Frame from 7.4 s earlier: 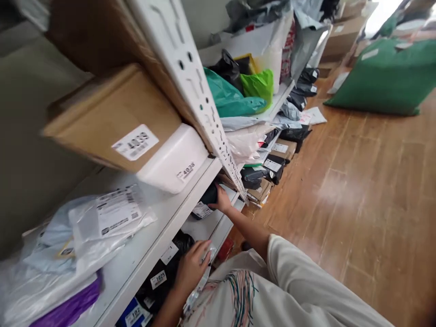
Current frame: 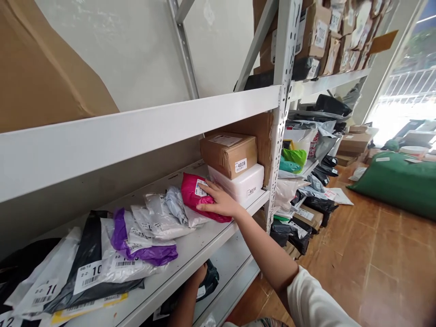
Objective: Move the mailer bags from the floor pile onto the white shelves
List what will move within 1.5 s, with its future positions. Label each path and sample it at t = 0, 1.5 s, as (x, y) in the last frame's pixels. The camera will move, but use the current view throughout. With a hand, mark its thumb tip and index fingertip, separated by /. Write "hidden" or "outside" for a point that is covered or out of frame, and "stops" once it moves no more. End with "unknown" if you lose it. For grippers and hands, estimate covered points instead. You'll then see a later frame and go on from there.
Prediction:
pink mailer bag: (203, 197) (214, 245)
left hand: (207, 265)/(206, 255) (210, 245)/(209, 234)
right hand: (199, 209)/(200, 184) (213, 262)/(210, 252)

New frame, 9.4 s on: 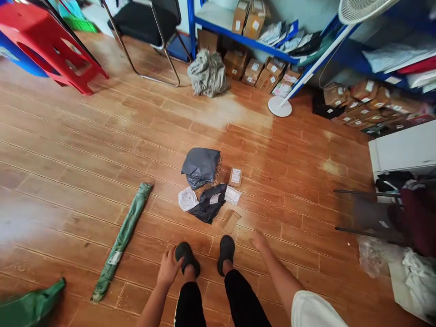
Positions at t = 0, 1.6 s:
small white mailer bag: (233, 195) (203, 200)
dark gray labeled mailer bag: (208, 203) (208, 217)
left hand: (180, 257)/(175, 246) (206, 214)/(204, 212)
right hand: (248, 236)/(250, 226) (208, 193)/(209, 181)

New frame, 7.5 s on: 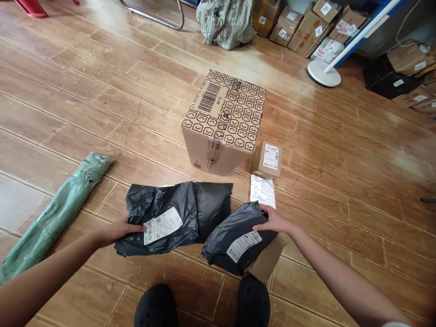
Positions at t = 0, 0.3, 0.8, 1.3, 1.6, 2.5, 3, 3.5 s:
dark gray labeled mailer bag: (236, 239) (210, 253) (158, 234) (134, 281) (159, 278) hidden hidden hidden
crinkled dark gray mailer bag: (162, 219) (155, 231) (194, 223) hidden hidden hidden hidden hidden
smooth gray mailer bag: (215, 202) (215, 202) (204, 209) (198, 211) (210, 195) (143, 260) (150, 258) (165, 291)
left hand: (147, 231)/(147, 224) (150, 225)/(156, 230) (126, 247)/(134, 239) (91, 273)/(122, 246) (127, 257)/(155, 232) unknown
right hand: (255, 228)/(249, 213) (228, 214)/(224, 211) (205, 204)/(213, 193) (207, 215)/(211, 208) (225, 212)/(227, 200) (176, 265)/(162, 265) (182, 281)/(176, 264) (169, 217)/(170, 195)

